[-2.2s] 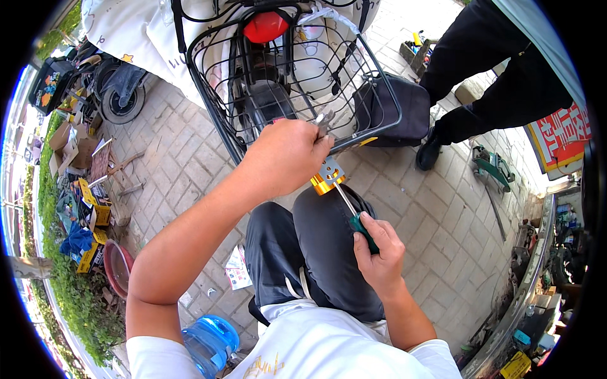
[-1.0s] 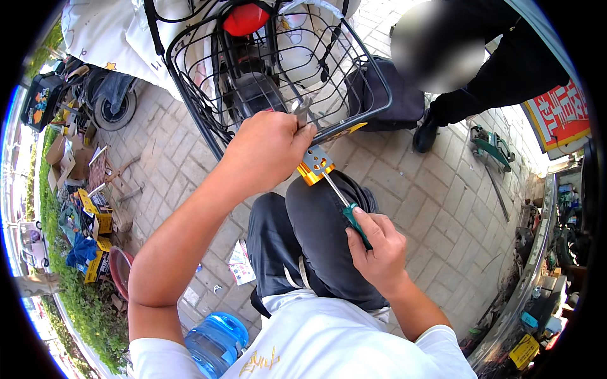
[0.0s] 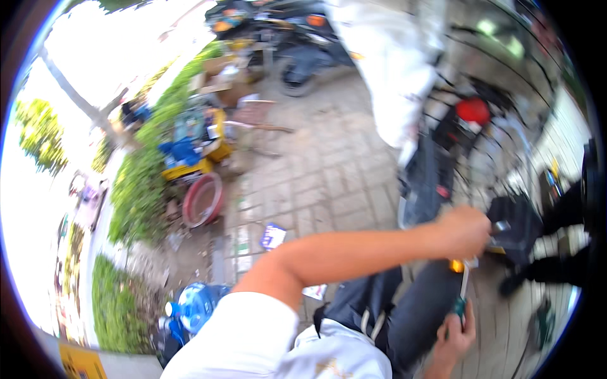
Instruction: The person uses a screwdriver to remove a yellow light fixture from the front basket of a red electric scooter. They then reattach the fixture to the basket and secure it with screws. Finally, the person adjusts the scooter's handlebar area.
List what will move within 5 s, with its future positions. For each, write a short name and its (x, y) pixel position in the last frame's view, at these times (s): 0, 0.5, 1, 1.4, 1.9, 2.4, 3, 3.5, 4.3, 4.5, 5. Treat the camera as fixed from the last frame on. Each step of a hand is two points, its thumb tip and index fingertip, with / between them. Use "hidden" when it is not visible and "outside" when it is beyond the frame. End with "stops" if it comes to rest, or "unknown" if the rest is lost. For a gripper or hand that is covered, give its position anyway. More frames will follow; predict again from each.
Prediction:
green-handled screwdriver: (461, 298) (463, 293) (466, 286) (465, 291) (466, 297) (461, 294) (467, 288) (467, 293) hidden hidden hidden
silver wrench: hidden hidden hidden (495, 221) (499, 221) (488, 221) (497, 219) (500, 224) (482, 212) (480, 196) (466, 203)
yellow metal light fixture: (461, 264) (461, 264) (461, 264) (461, 264) (461, 264) (461, 264) (461, 264) (461, 264) (461, 264) (461, 264) (461, 247)
left hand: (474, 245)/(471, 242) (485, 235)/(479, 229) (482, 236)/(474, 232) (484, 235)/(474, 232) (487, 235)/(477, 233) (482, 232)/(472, 232) (484, 232)/(476, 229) (484, 236)/(476, 233) (484, 229)/(466, 227) (486, 215)/(472, 218) (471, 220)/(450, 220)
right hand: (455, 314)/(467, 298) (468, 305)/(475, 290) (458, 307)/(474, 292) (458, 308)/(466, 293) (459, 305)/(477, 290) (455, 308)/(471, 293) (459, 304)/(473, 288) (455, 304)/(468, 289) (482, 332)/(490, 331) (482, 296)/(491, 286) (441, 254)/(442, 254)

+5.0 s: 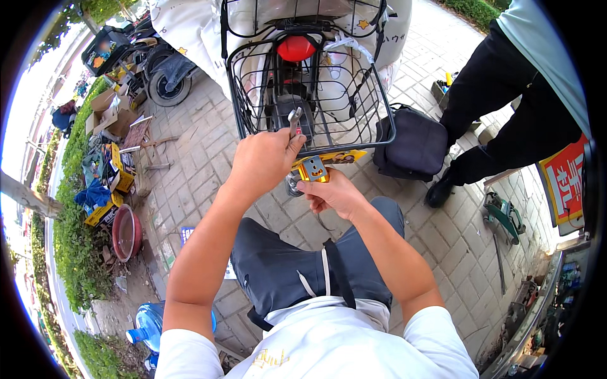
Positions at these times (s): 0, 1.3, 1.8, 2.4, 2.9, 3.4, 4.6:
silver wrench: (293, 127) (300, 119) (299, 115) (303, 114) (244, 189) hidden (384, 215)
yellow metal light fixture: (313, 171) (319, 168) (319, 168) (321, 170) (198, 155) stops
black wire scooter basket: (308, 99) (308, 99) (308, 99) (308, 99) (308, 99) (308, 99) (248, 119)
left hand: (303, 140)/(285, 149) (311, 139)/(294, 147) (311, 138)/(294, 146) (311, 138)/(292, 147) (304, 196)/(306, 198) (316, 203)/(319, 192) (157, 183)/(173, 176)
right hand: (299, 185)/(306, 186) (304, 165)/(326, 164) (309, 201)/(341, 173) (305, 174)/(314, 173) (352, 201)/(354, 195) (383, 201)/(390, 190) (310, 138)/(304, 143)

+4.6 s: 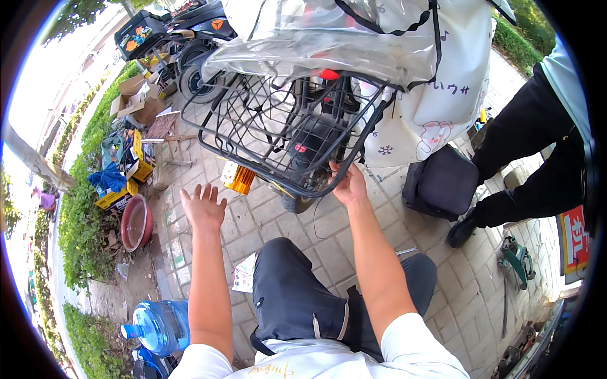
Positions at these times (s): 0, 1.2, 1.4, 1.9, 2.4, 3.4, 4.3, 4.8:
black wire scooter basket: (285, 133) (289, 149) (288, 157) (279, 157) (277, 159) (293, 136) stops
white cartoon-print scooter wind cover: (389, 47) (389, 47) (389, 47) (389, 47) (389, 47) (381, 4) (393, 23) (369, 47)
thin black wire: (315, 216) hidden hidden hidden (364, 168) (377, 115) (392, 122) (329, 213)
left hand: (179, 186)/(197, 181) (212, 133)/(201, 114) (208, 136)/(201, 114) (203, 140)/(197, 119) (200, 147)/(188, 127) outside (246, 65)/(240, 61) (220, 72)/(217, 71)
right hand: (347, 163)/(340, 167) (346, 110)/(337, 109) (351, 107)/(345, 105) (372, 118)/(363, 114) (397, 150)/(392, 151) (407, 84)/(385, 85) (428, 86)/(416, 86) (377, 177)/(371, 185)

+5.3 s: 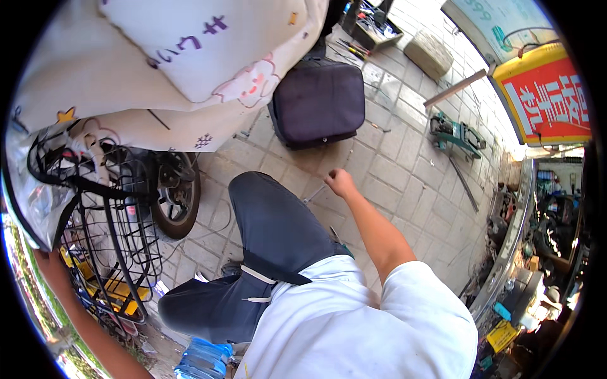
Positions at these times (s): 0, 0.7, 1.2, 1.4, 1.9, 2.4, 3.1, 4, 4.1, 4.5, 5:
green-handled screwdriver: (341, 244) (343, 241) (317, 157) (315, 142) (312, 132) (342, 128) (348, 123) hidden hidden hidden (74, 360)
dark fabric bag: (318, 102) (318, 102) (313, 101) (310, 100) (302, 84) (305, 88) (303, 112) hidden hidden hidden hidden
white cartoon-print scooter wind cover: (142, 76) (147, 72) (135, 81) (144, 72) (153, 62) (138, 68) (131, 13) stops
left hand: (49, 242)/(43, 235) (49, 245)/(41, 241) (53, 248)/(43, 242) (57, 242)/(44, 233) (60, 239)/(46, 229) (60, 245)/(46, 233) (78, 270)/(54, 237) unknown
right hand: (323, 179)/(328, 176) (340, 243)/(344, 240) (333, 132)/(325, 144) (327, 117)/(319, 127) (320, 112)/(320, 118) (344, 103)/(348, 112) (355, 89)/(357, 94) unknown

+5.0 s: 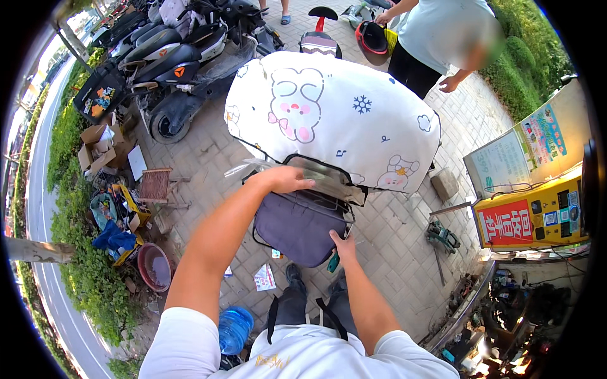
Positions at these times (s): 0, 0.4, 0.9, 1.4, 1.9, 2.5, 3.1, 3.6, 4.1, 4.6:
green-handled screwdriver: (336, 259) (332, 244) (333, 246) (350, 253) (427, 207) (432, 160) (429, 173) (411, 160) (400, 129) (251, 88)
white cartoon-print scooter wind cover: (332, 118) (332, 118) (332, 118) (332, 118) (332, 118) (332, 118) (280, 180) (292, 196) (256, 193) (232, 183)
left hand: (312, 189)/(296, 188) (263, 249)/(257, 244) (279, 203)/(275, 198) (302, 240)/(290, 219) (261, 285)/(252, 281) (384, 231)/(368, 227) (378, 208)/(367, 206) (339, 301)/(329, 300) (235, 257)/(229, 254) (194, 214)/(183, 212)
right hand: (331, 237)/(337, 237) (325, 220)/(327, 220) (328, 224)/(330, 229) (342, 232)/(348, 232) (428, 184)/(426, 188) (421, 139)/(415, 131) (415, 168)/(416, 173) (403, 163)/(405, 165) (400, 141)/(394, 139) (266, 94)/(238, 90)

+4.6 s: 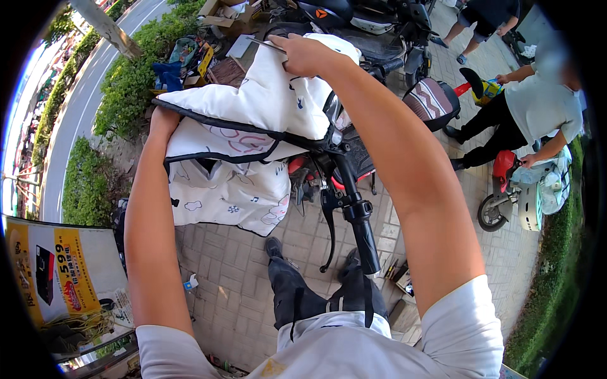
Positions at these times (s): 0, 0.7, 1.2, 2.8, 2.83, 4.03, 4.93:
green-handled screwdriver: (289, 53) (447, 203) (346, 263) (340, 205) (341, 201) (338, 191) (336, 193)
white cartoon-print scooter wind cover: (256, 118) (296, 122) (260, 120) (248, 129) (247, 126) (248, 100) (251, 96)
left hand: (189, 105)/(188, 98) (222, 74)/(222, 73) (261, 191)/(266, 183) (301, 169)/(306, 159) (301, 169)/(306, 158) (297, 160)/(303, 147) (299, 162)/(305, 149)
right hand: (295, 68)/(280, 47) (429, 197)/(432, 195) (338, 265)/(339, 265) (330, 223)/(341, 219) (333, 219)/(344, 215) (332, 200)/(341, 198) (329, 196)/(339, 192)

